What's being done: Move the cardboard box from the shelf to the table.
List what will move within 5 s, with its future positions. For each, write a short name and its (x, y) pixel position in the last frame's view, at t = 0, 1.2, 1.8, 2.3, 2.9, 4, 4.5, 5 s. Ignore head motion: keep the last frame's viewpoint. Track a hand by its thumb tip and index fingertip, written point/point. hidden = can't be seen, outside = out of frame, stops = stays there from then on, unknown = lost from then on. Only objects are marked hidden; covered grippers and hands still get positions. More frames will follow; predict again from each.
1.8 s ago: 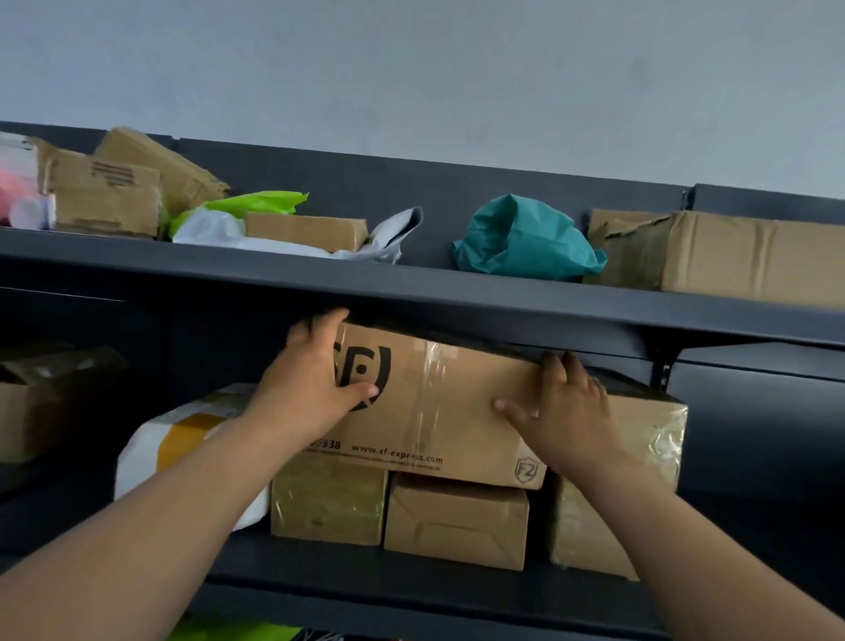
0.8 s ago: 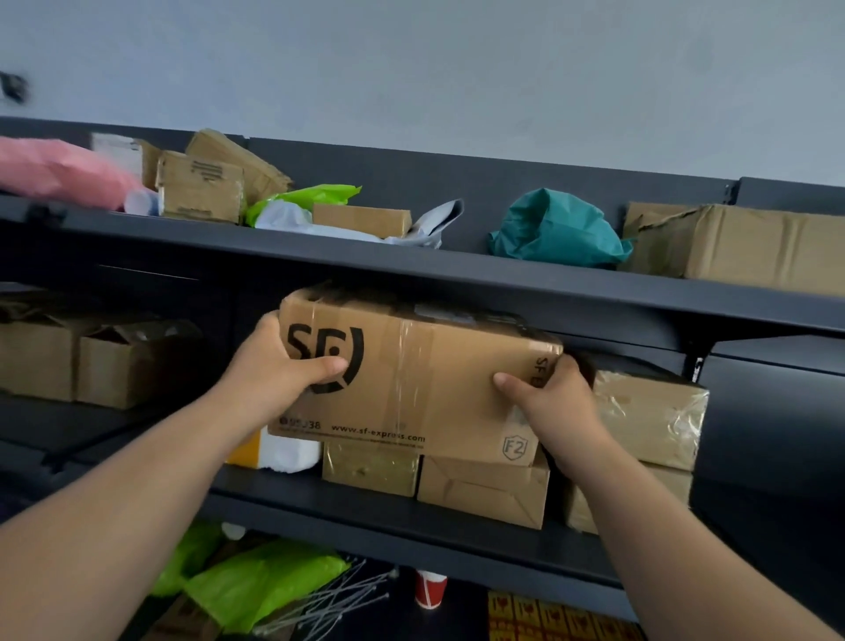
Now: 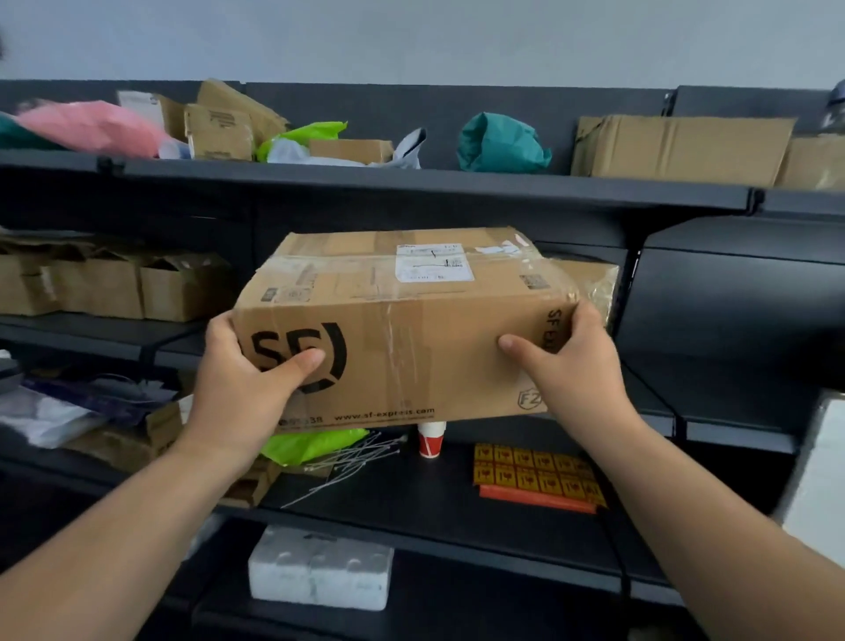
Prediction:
large SF Express cardboard box: (407, 337) outside hidden outside outside outside stops
left hand: (320, 349)/(265, 308) outside outside outside outside outside outside outside

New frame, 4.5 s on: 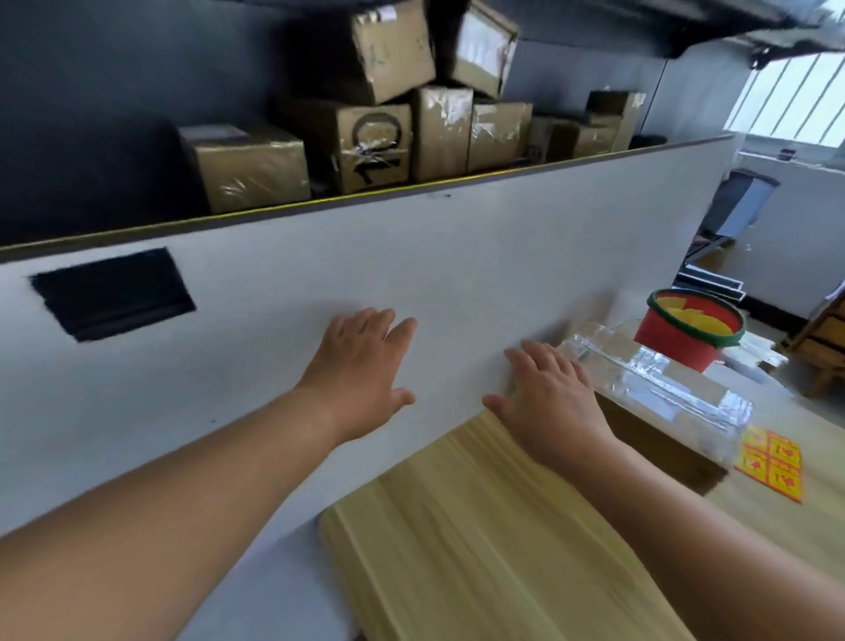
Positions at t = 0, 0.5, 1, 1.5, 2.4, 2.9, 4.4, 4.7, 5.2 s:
small cardboard box with white label: hidden hidden hidden hidden hidden hidden (543, 503) (552, 455) (544, 430)
right hand: (483, 385)/(507, 337) outside unknown

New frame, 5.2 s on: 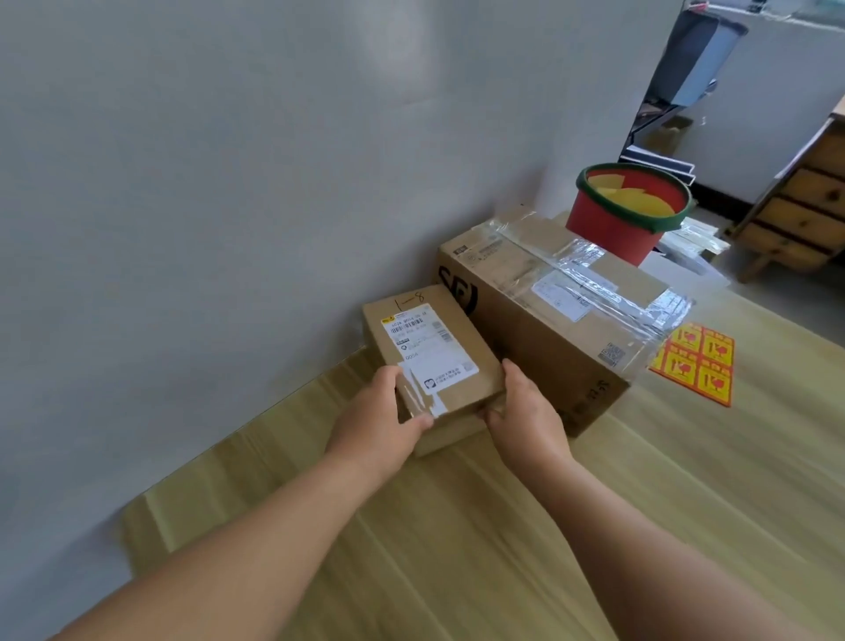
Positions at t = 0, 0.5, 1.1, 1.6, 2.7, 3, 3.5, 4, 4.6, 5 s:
left hand: (430, 410)/(403, 361) (394, 427)/(364, 355) unknown
right hand: (483, 405)/(509, 352) (464, 401)/(497, 348) outside unknown

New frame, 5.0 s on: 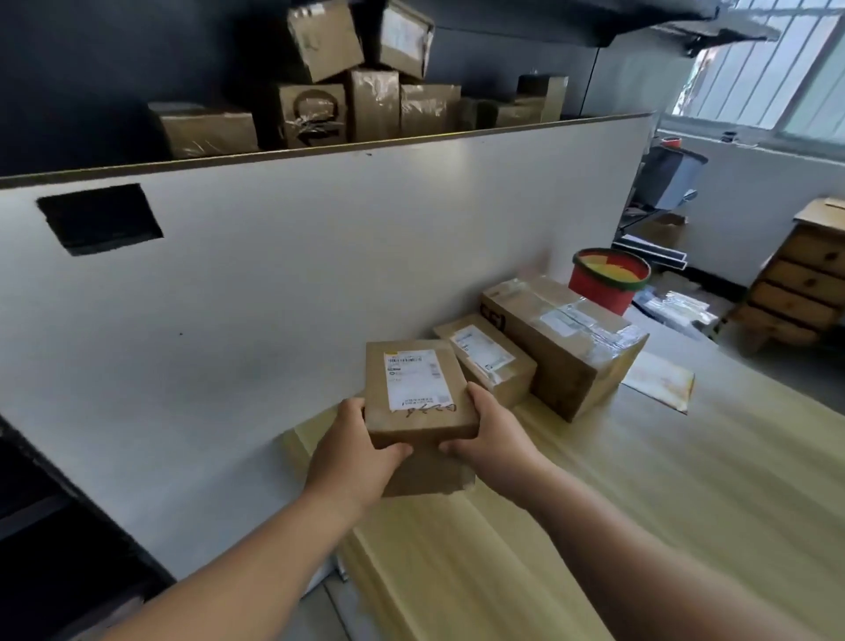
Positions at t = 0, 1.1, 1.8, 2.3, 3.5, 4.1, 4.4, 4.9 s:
small cardboard box with label and handwriting: (420, 412) (422, 375) stops
left hand: (409, 441)/(375, 403) (407, 401)/(375, 355) outside unknown
right hand: (440, 440)/(462, 378) (425, 385)/(435, 346) outside unknown

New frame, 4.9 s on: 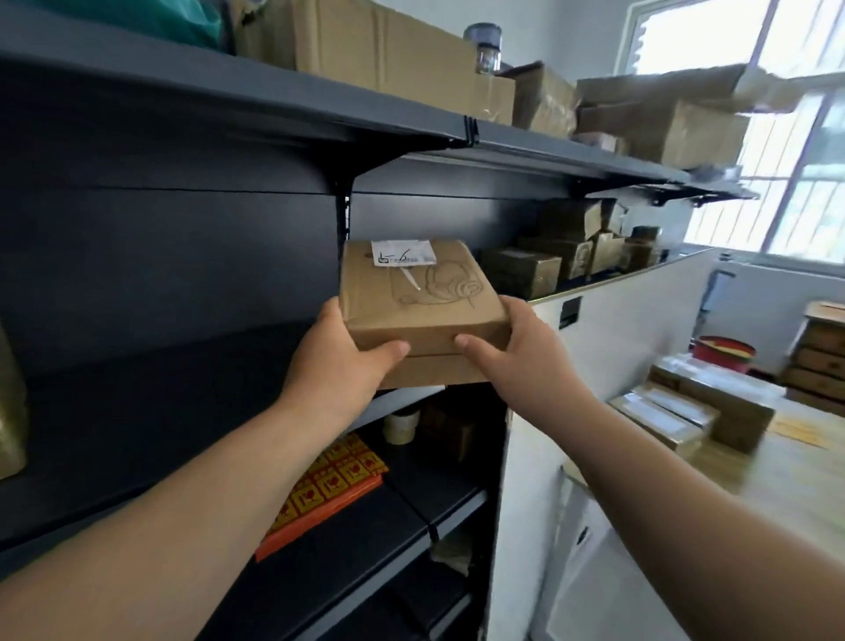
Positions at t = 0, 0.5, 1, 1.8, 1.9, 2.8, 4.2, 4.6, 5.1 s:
flat cardboard box with scribble: (422, 311) (610, 398) (768, 439) (719, 407) (712, 402) (674, 391) hidden hidden hidden
left hand: (410, 339)/(374, 296) (602, 428)/(557, 371) (792, 456)/(723, 409) (727, 392)/(693, 381) (720, 388)/(689, 378) (709, 404)/(677, 387) (567, 500)/(461, 414) outside outside
right hand: (457, 331)/(486, 291) (662, 444)/(702, 402) outside (764, 396)/(771, 400) (754, 389)/(761, 392) (727, 387)/(713, 379) (594, 440)/(543, 362) (315, 482)/(277, 367) outside

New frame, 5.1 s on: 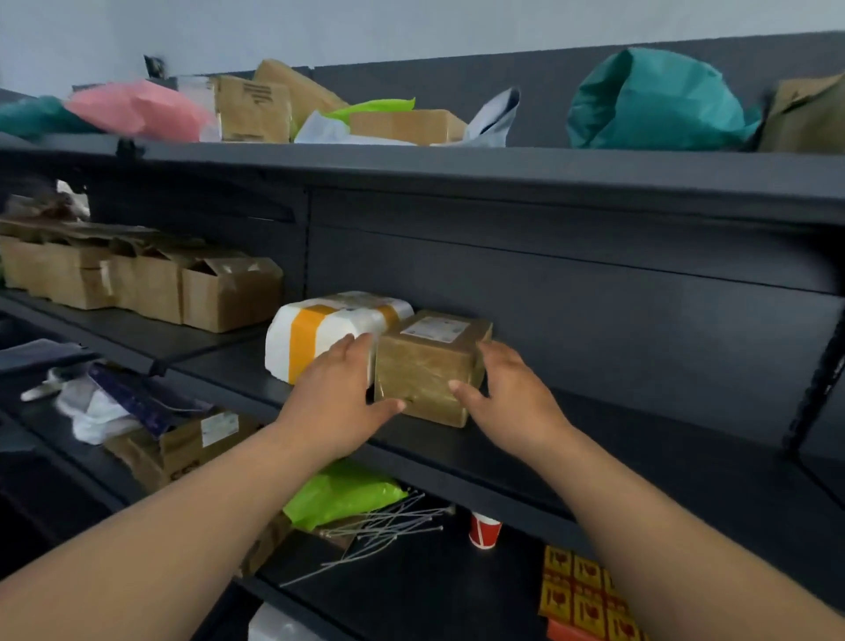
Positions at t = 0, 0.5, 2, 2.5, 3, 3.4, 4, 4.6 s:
left hand: (410, 395)/(372, 323) (421, 365)/(414, 319) unknown
right hand: (449, 378)/(479, 334) (474, 365)/(494, 360) unknown

